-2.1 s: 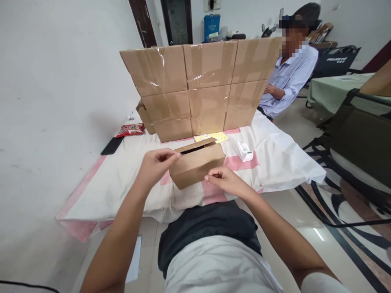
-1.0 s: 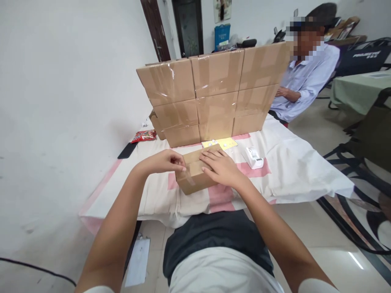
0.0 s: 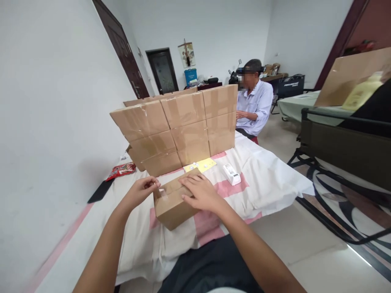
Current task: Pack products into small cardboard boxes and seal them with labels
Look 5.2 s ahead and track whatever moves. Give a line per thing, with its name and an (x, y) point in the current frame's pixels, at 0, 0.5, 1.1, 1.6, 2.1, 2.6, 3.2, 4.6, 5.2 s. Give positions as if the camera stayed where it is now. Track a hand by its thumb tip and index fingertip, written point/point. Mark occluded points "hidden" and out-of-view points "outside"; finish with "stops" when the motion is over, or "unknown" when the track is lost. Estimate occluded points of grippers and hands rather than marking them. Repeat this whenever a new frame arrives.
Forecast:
small brown cardboard box: (177, 201) (177, 201) (177, 201) (175, 200) (176, 200) (177, 199) (178, 199) (183, 186) (183, 186)
left hand: (162, 185)/(158, 190) (166, 185)/(159, 189) (165, 196)/(159, 191) (167, 197)/(163, 188) (166, 196)/(159, 183) (162, 186)/(159, 181) (170, 212)/(157, 185) unknown
right hand: (183, 197)/(178, 182) (182, 197)/(180, 177) (182, 194)/(178, 176) (182, 193)/(178, 176) (182, 193)/(179, 176) (182, 193)/(179, 176) (177, 193)/(180, 183) (198, 162)/(198, 167) (198, 162)/(199, 167)

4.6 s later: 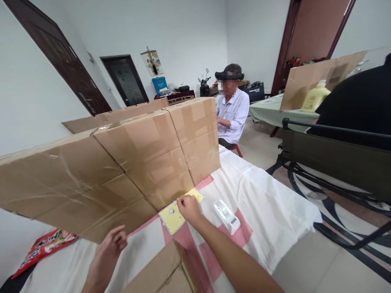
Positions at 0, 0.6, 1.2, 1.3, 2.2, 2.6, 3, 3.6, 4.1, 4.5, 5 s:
right hand: (179, 200)/(180, 207) (179, 199)/(181, 207) (181, 200)/(179, 198) (178, 202)/(176, 199) (175, 203)/(171, 199) (169, 211)/(162, 213) (169, 210)/(166, 211) (171, 208)/(168, 210) (173, 205)/(173, 208) (171, 210)/(172, 212) (173, 210)/(174, 209)

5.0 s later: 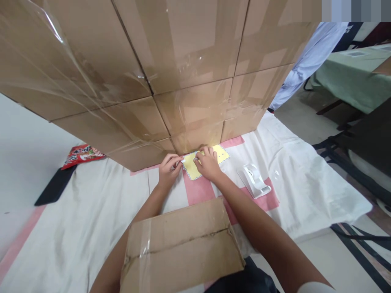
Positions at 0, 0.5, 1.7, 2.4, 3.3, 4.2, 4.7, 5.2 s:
right hand: (194, 160)/(195, 159) (194, 158)/(192, 159) (190, 162)/(190, 162) (201, 155)/(201, 157) (191, 162)/(189, 165) (188, 164)/(186, 162) (189, 165)/(187, 168) (189, 163)/(187, 165)

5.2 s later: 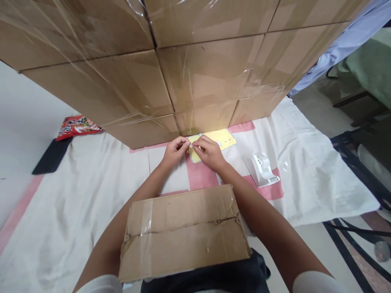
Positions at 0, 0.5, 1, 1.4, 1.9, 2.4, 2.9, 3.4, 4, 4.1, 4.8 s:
right hand: (194, 146)/(191, 147) (194, 146)/(191, 149) (193, 145)/(194, 147) (198, 140)/(198, 141) (196, 142)/(196, 142) (193, 145)/(193, 136) (194, 144)/(194, 145) (192, 147)/(192, 148) (195, 143)/(200, 149) (194, 143)/(202, 151) (193, 144)/(195, 149)

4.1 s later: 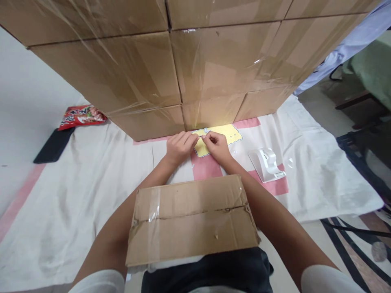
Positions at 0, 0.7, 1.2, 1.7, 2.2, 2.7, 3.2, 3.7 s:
small brown cardboard box: (191, 218) (191, 218) (191, 218) (191, 218) (191, 218) (191, 218) (201, 228) (196, 222)
left hand: (197, 138)/(194, 141) (197, 137)/(196, 140) (196, 139)/(196, 139) (197, 140)/(196, 140) (196, 138)/(195, 140) (145, 132)/(149, 130) (179, 250)/(196, 213) (174, 262)/(200, 231)
right hand: (200, 136)/(207, 144) (199, 137)/(201, 142) (200, 136)/(201, 141) (199, 137)/(198, 141) (198, 136)/(200, 136) (260, 181)/(255, 184) (250, 228)/(243, 227) (220, 217)/(233, 204)

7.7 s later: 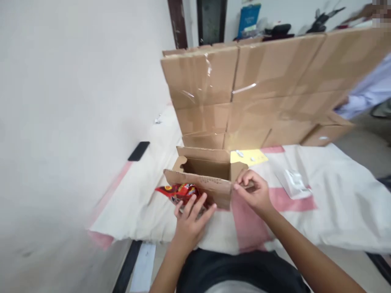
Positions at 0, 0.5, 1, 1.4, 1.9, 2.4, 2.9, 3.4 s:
small brown cardboard box: (205, 176) (259, 182) (259, 182) (264, 186) (273, 208) (269, 200) (243, 206) (240, 210)
red snack packet: (182, 194) (199, 190) (346, 242) (266, 192) (252, 203) (263, 211) (259, 227) hidden
left hand: (201, 212)/(212, 204) (204, 191)/(192, 175) (297, 268)/(256, 243) (229, 205)/(234, 206) (239, 232)/(247, 240) (244, 237)/(251, 243) (238, 245)/(240, 245) (219, 215)/(224, 196)
right hand: (233, 184)/(245, 188) (326, 198)/(339, 184) (299, 255)/(295, 192) (269, 198)/(261, 181) (246, 214)/(247, 207) (260, 215)/(257, 200) (322, 222)/(280, 201) (287, 212)/(273, 210)

